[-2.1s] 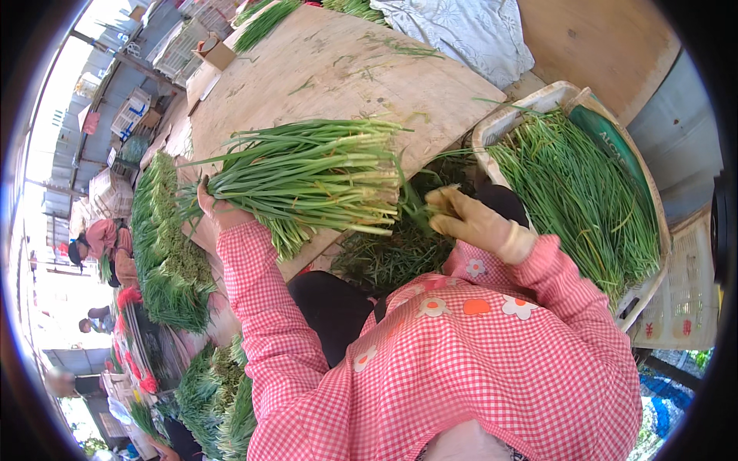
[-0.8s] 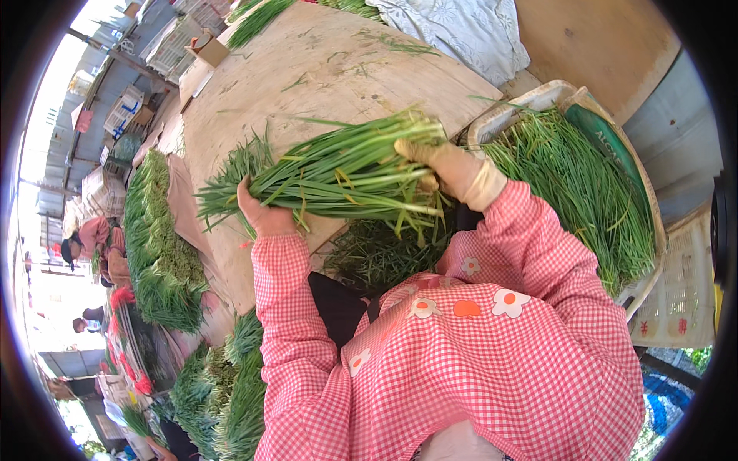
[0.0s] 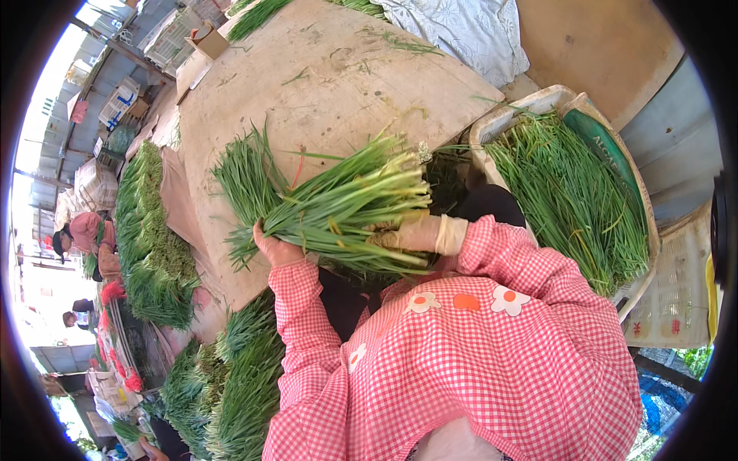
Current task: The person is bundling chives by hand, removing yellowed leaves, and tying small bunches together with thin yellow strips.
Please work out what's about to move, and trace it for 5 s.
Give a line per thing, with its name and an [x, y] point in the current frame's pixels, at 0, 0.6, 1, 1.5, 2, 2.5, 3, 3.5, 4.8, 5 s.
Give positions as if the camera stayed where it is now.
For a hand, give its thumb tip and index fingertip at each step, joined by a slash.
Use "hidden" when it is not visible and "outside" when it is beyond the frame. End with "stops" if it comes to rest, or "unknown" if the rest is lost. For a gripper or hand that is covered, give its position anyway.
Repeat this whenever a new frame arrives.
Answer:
large bunch of green chives: [340, 210] [338, 218] [330, 221] [334, 225] [335, 230] [341, 223] [335, 226] [331, 235] [327, 238] [324, 243]
wisp of yellowed chive leaves: hidden hidden [452, 158] [438, 194] [369, 236] [446, 211] [462, 175] hidden hidden hidden
left hand: [258, 219]/[267, 204] [252, 241]/[257, 228] [248, 248]/[255, 232] [256, 248]/[263, 232] [258, 246]/[264, 230] [259, 245]/[264, 230] [248, 250]/[254, 240] [248, 247]/[254, 241] [240, 254]/[248, 243] [239, 256]/[245, 243]
right hand: [373, 241]/[366, 228] [405, 233]/[395, 218] [445, 168]/[443, 173] [442, 181]/[436, 195] [372, 237]/[368, 243] [434, 220]/[427, 222] [479, 157]/[470, 162] [408, 225]/[404, 224] [390, 222]/[380, 205] [383, 215]/[373, 215]

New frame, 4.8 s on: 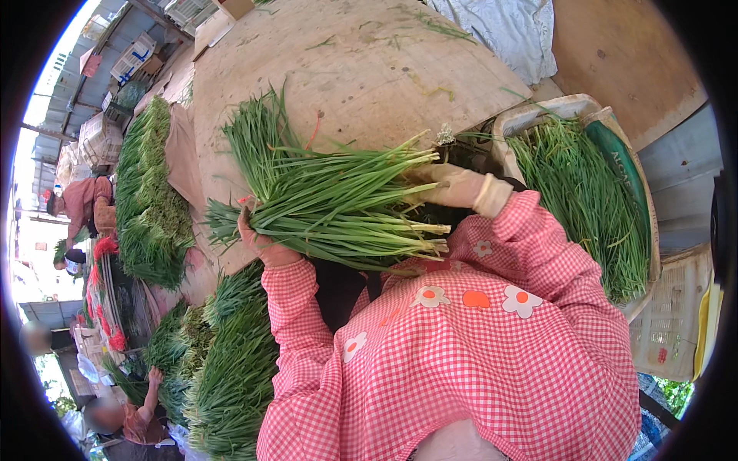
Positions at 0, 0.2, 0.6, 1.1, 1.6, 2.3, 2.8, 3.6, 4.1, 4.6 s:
large bunch of green chives: [340, 205] [335, 209] [330, 212] stops
left hand: [245, 209]/[255, 198] [243, 211]/[252, 198] [238, 222]/[250, 201] [236, 224]/[251, 201] [237, 222]/[248, 202] [244, 223]/[252, 215] [245, 222]/[252, 217] [241, 226]/[249, 218] [236, 227]/[247, 204] [241, 227]/[249, 208]
right hand: [410, 197]/[401, 178] [404, 188]/[393, 187] [458, 188]/[455, 191] [429, 252]/[424, 250] [410, 218]/[408, 217] [412, 228]/[418, 227] [418, 198]/[425, 187] [431, 221]/[431, 210] [460, 203]/[463, 203] [420, 234]/[421, 231]

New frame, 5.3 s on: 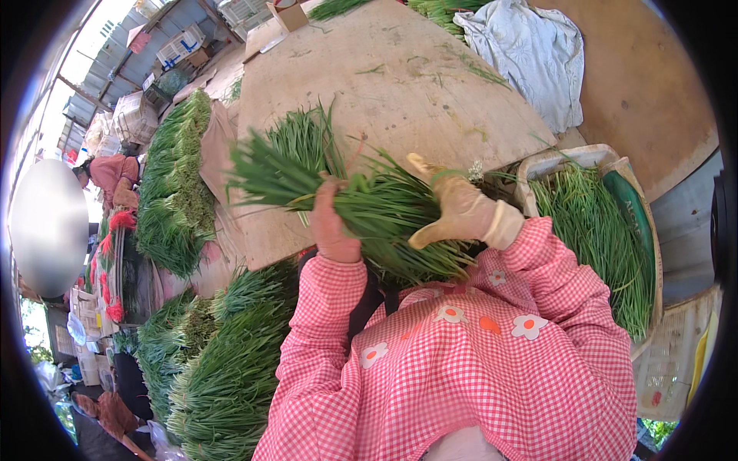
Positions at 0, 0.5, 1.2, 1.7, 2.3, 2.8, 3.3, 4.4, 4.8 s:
large bunch of green chives: [363, 207] [454, 183] [486, 183] [505, 188] [489, 196] [493, 177] [489, 191] [498, 200] [495, 200]
left hand: [324, 182]/[329, 181] [464, 140]/[459, 102] [410, 274]/[410, 263] [385, 261]/[382, 249] [415, 229]/[413, 232] [376, 254]/[374, 257] [441, 248]/[442, 230] [428, 219]/[443, 221] [417, 237]/[429, 244]
right hand: [418, 241]/[419, 158] [441, 179]/[439, 148] [536, 134]/[516, 128] [562, 146]/[555, 147] [544, 143]/[528, 142] [550, 136]/[533, 121] [537, 138]/[518, 122] [555, 150]/[538, 148] [547, 146]/[536, 146]

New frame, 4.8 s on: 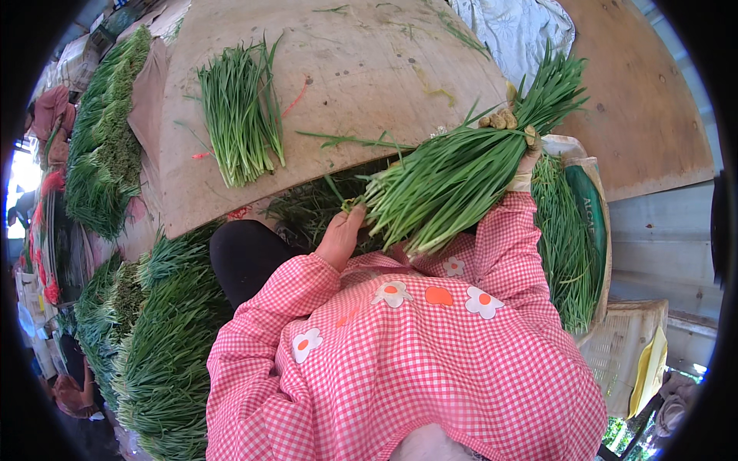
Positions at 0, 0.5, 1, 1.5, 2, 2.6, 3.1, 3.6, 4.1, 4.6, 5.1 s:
large bunch of green chives: [459, 175] [478, 183] [472, 185] [464, 157] [369, 100] [360, 96] [370, 108] [368, 107] [361, 115] [360, 117] [355, 119]
left hand: [360, 205]/[373, 214] [352, 201]/[341, 195] [346, 220]/[355, 212] [370, 204]/[396, 169] [354, 158]/[375, 162] [378, 157]/[389, 158] [361, 169]/[373, 175] [332, 156]/[358, 160] [344, 159]/[367, 164] [354, 172]/[368, 174] [359, 173]/[372, 173]
right hand: [533, 131]/[520, 127] [559, 144]/[544, 138] [554, 144]/[531, 134] [515, 80]/[488, 82] [420, 76]/[433, 69] [391, 160]/[382, 119] [445, 132]/[445, 102] [368, 163]/[385, 126] [389, 152]/[387, 151] [374, 183]/[372, 175] [370, 198]/[378, 192]

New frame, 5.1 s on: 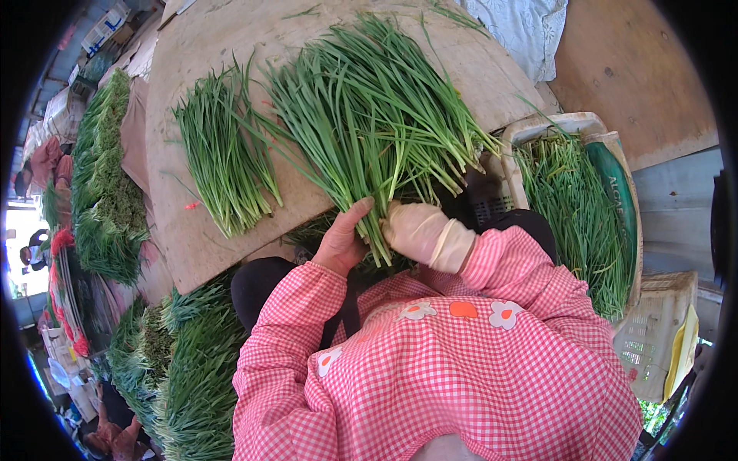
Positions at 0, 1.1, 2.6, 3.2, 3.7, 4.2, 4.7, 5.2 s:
large bunch of green chives: [352, 136] [353, 145] [376, 158] [364, 128] [299, 56] [300, 168] [294, 194] [295, 184]
small bunch of green chives: hidden [444, 89] [401, 99] stops
left hand: [367, 200]/[382, 194] [350, 239]/[375, 218] [372, 276]/[396, 245] [359, 224]/[350, 146] [334, 104]/[320, 64] [268, 136]/[299, 117] [281, 168]/[303, 132] [273, 157]/[288, 133]
right hand: [385, 224]/[393, 214] [435, 131]/[448, 103] [400, 135]/[372, 158] [342, 179]/[322, 125] [288, 99]/[296, 33] [254, 105]/[270, 105] [316, 135]/[319, 105] [377, 237]/[368, 229]

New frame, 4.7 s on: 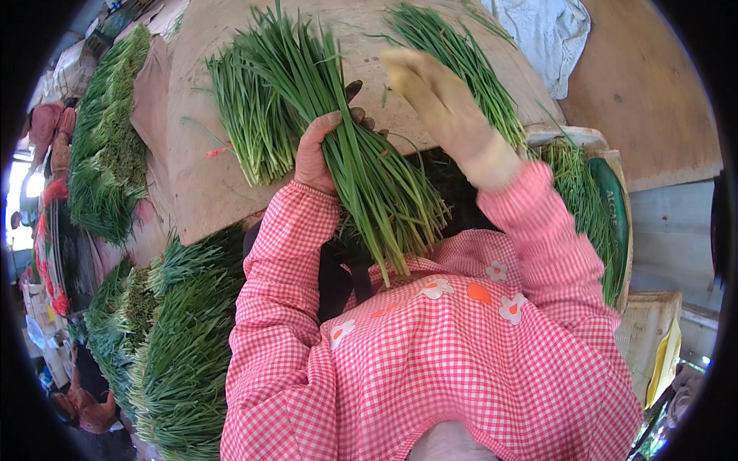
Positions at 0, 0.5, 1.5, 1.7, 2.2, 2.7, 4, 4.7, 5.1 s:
large bunch of green chives: [340, 144] [339, 137] [308, 131] [312, 136] [311, 129] [325, 139] [318, 135] [324, 144] [327, 147]
left hand: [337, 115]/[357, 91] [325, 106]/[340, 90] [276, 104]/[287, 85] [287, 108]/[298, 89] [276, 106]/[288, 91] [295, 108]/[306, 95] [285, 107]/[301, 85] [293, 110]/[323, 92] [297, 108]/[324, 92]
right hand: [395, 84]/[391, 64] [413, 196]/[409, 186] [518, 258]/[516, 240] [459, 214]/[441, 178] [449, 262]/[445, 258] [429, 197]/[420, 189] [409, 172]/[420, 118] [416, 160]/[415, 138] [400, 162]/[394, 165]

